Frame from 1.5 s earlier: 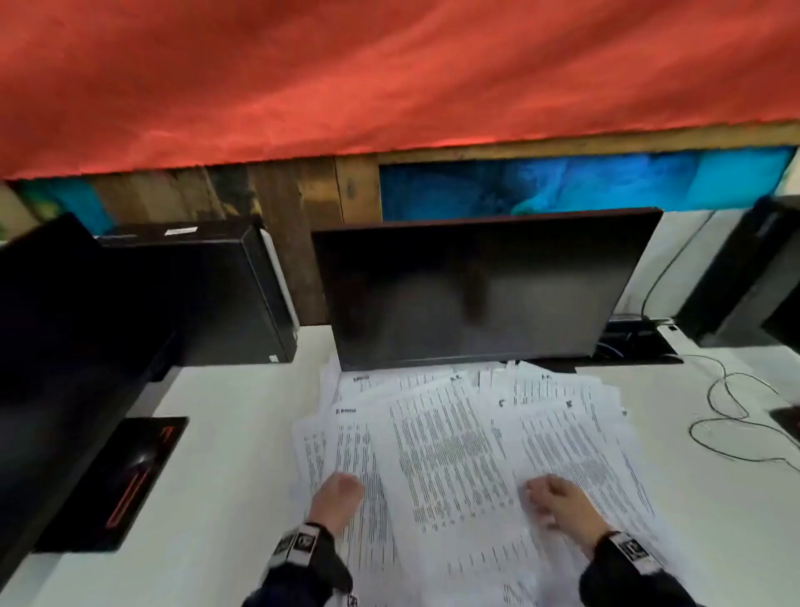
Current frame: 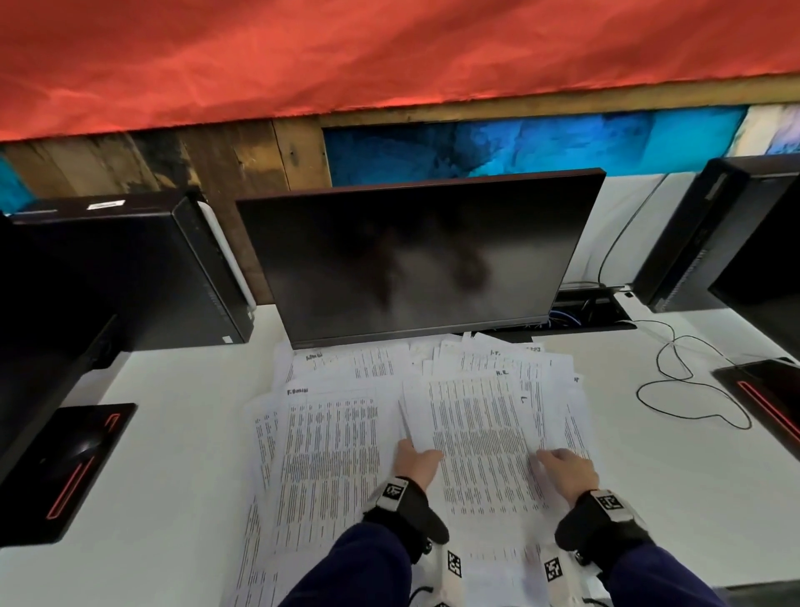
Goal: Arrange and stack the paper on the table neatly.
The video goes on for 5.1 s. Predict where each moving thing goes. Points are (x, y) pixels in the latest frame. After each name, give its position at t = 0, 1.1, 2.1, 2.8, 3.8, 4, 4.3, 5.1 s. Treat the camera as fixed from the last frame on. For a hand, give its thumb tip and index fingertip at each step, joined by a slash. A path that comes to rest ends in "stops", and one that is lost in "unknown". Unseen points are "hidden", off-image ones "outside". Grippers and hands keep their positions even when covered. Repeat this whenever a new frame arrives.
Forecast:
stack of printed sheets marked H.R.: (481, 457) (511, 475) (514, 462) (456, 414) (443, 370) (448, 372) (456, 363) (434, 386)
left hand: (439, 454)/(417, 442) (468, 454)/(473, 432) (467, 451)/(482, 437) (403, 412)/(397, 382) (385, 359)/(359, 339) (398, 335)/(410, 323) (413, 339)/(399, 329) (359, 340)/(356, 355)
right hand: (538, 451)/(546, 455) (554, 458)/(565, 452) (539, 456)/(559, 449) (505, 424)/(494, 402) (489, 340)/(500, 315) (485, 329)/(497, 274) (503, 330)/(492, 318) (507, 370)/(496, 334)

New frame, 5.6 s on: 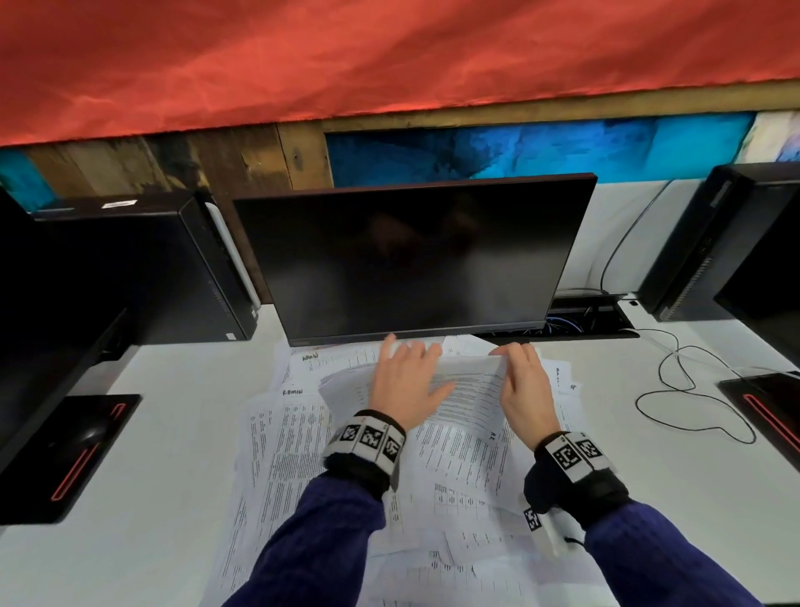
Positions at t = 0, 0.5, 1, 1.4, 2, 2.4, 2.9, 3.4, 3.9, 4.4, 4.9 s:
stack of printed sheets marked H.R.: (444, 390) (402, 358) (374, 374) (341, 386) (171, 487) (155, 488) stops
stack of printed sheets with bold Admin heading: (298, 463) (298, 463) (298, 463) (298, 463) (298, 463) (299, 475) (291, 457) (326, 450) (453, 457) (458, 461) (339, 459)
left hand: (448, 373)/(436, 358) (344, 347)/(344, 327) (320, 410)/(312, 394) (286, 419)/(283, 394) (98, 501)/(78, 488) (255, 464)/(244, 460) (254, 462)/(248, 441) (292, 454)/(284, 447) (374, 438)/(369, 423) (419, 450)/(416, 431) (299, 442)/(283, 415)
right hand: (504, 365)/(492, 358) (455, 361)/(456, 340) (401, 392)/(401, 378) (397, 392)/(413, 381) (381, 473)/(388, 453) (390, 465)/(410, 455) (361, 470)/(361, 460) (384, 461)/(386, 451) (507, 481)/(533, 485) (520, 471)/(530, 464) (474, 443)/(468, 433)

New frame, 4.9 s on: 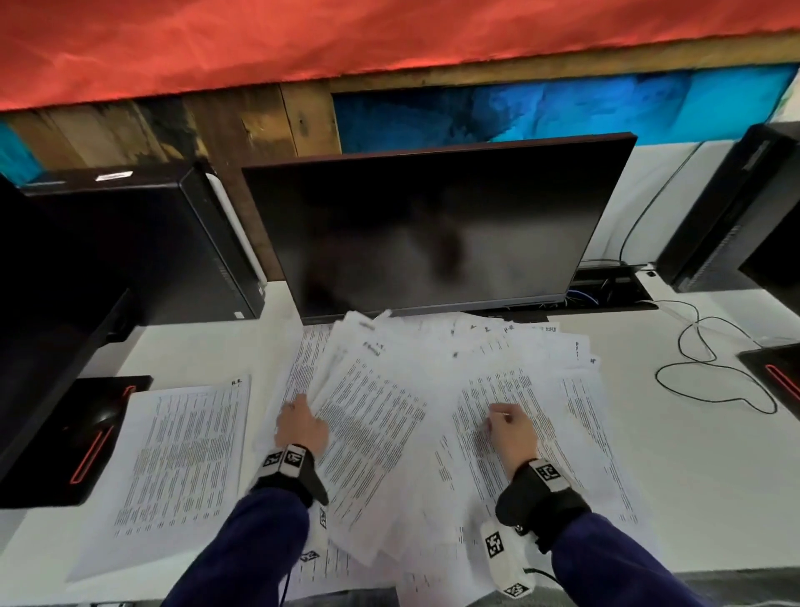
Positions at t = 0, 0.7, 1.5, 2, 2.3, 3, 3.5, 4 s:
stack of printed sheets with bold Admin heading: (362, 438) (363, 440) (324, 370) (323, 378) (315, 369) (333, 365) (331, 375) (320, 384)
left hand: (317, 421)/(299, 394) (324, 416)/(325, 394) (320, 366)/(282, 342) (312, 358)/(274, 342) (303, 331)/(299, 315) (310, 361)/(288, 338) (296, 375)/(279, 356) (275, 332)/(272, 346)
right hand: (496, 419)/(489, 409) (425, 442)/(427, 442) (408, 359)/(419, 327) (406, 340)/(411, 317) (424, 321)/(461, 279) (439, 358)/(439, 339) (430, 365)/(445, 345) (436, 357)/(428, 320)

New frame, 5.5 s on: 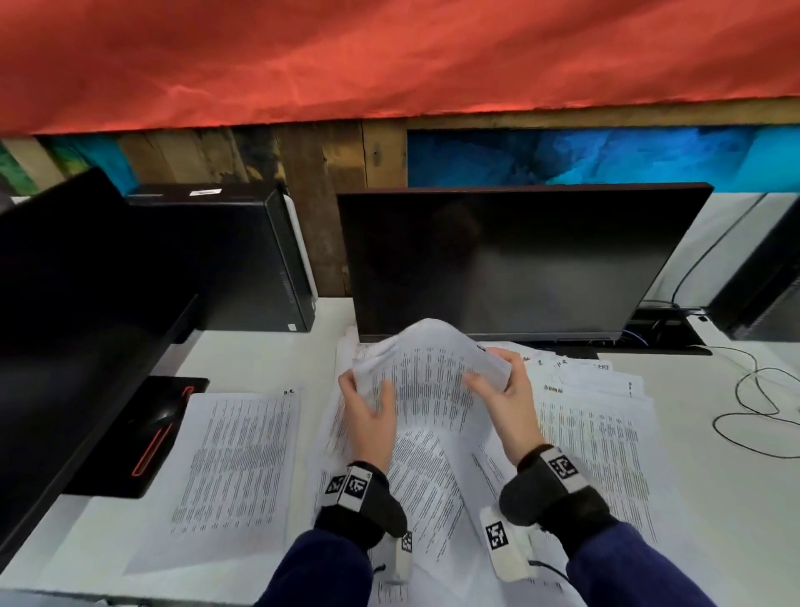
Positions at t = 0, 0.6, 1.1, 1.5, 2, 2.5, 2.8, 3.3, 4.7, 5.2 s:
stack of printed sheets with bold Admin heading: (429, 386) (423, 375) (429, 378) (431, 376) (436, 377) (438, 447) (435, 492) (438, 493) (421, 367) (419, 383)
left hand: (390, 377)/(368, 356) (386, 367)/(372, 356) (392, 355)/(371, 341) (387, 323)/(388, 322) (387, 338)/(390, 337) (394, 335)/(394, 342) (411, 405)/(404, 410) (391, 397)/(398, 412) (369, 355)/(364, 337) (379, 376)/(369, 363)
right hand: (464, 372)/(481, 353) (485, 354)/(466, 314) (475, 348)/(502, 305) (469, 353)/(472, 339) (477, 344)/(472, 340) (482, 371)/(480, 367) (476, 427)/(476, 423) (479, 433)/(480, 426) (476, 361)/(470, 340) (473, 353)/(488, 304)

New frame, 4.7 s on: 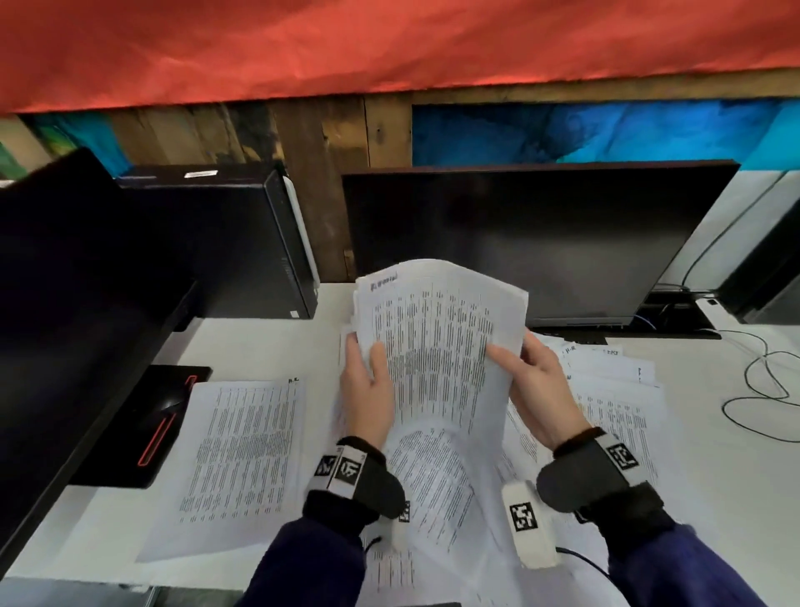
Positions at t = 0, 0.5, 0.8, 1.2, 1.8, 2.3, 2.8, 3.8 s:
stack of printed sheets with bold Admin heading: (434, 357) (431, 373) (430, 375) (436, 361) (373, 390) (235, 461) (221, 470) (243, 467)
bundle of printed sheets with small heading: (612, 432) (612, 432) (612, 432) (612, 432) (612, 432) (612, 432) (602, 466) (538, 457)
left hand: (378, 344)/(372, 326) (387, 365)/(377, 351) (386, 372)/(373, 352) (387, 411)/(379, 390) (315, 435)/(298, 413) (167, 522)/(172, 499) (296, 444)/(288, 424) (489, 453)/(471, 440)
right hand: (489, 350)/(482, 328) (487, 341)/(503, 291) (501, 345)/(497, 298) (478, 393)/(477, 374) (428, 404)/(432, 386) (420, 465)/(429, 443) (534, 452)/(553, 429) (570, 454)/(576, 439)

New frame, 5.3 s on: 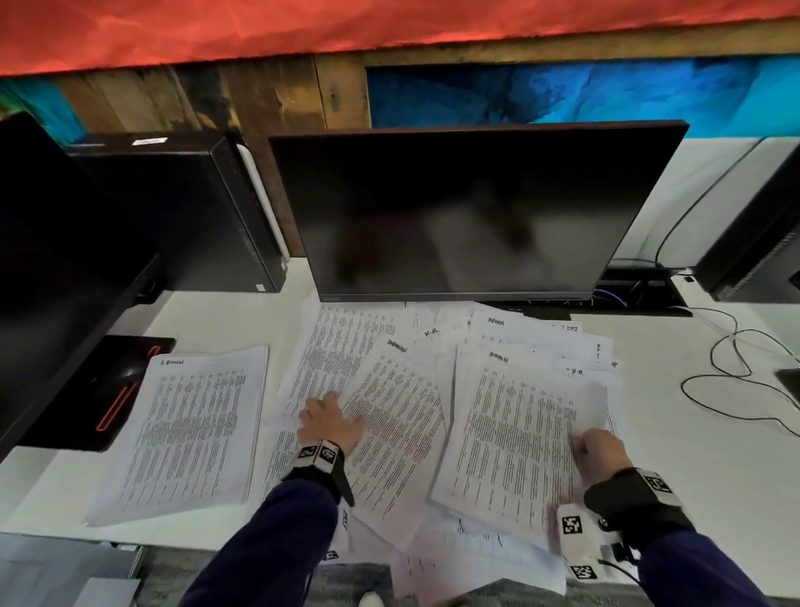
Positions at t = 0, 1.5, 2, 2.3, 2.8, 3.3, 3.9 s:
bundle of printed sheets with small heading: (512, 444) (459, 465) (480, 356) (463, 340) (468, 339) (458, 343) (459, 350)
left hand: (364, 415)/(334, 397) (412, 438)/(390, 411) (433, 340)/(407, 330) (422, 337)/(393, 314) (401, 321)/(398, 304) (403, 304)/(380, 297) (384, 307)/(368, 298)
right hand: (569, 436)/(582, 448) (509, 436)/(511, 422) (538, 359)/(534, 338) (506, 341)/(521, 316) (515, 315)/(548, 289) (516, 327)/(511, 311) (512, 336)/(511, 325)

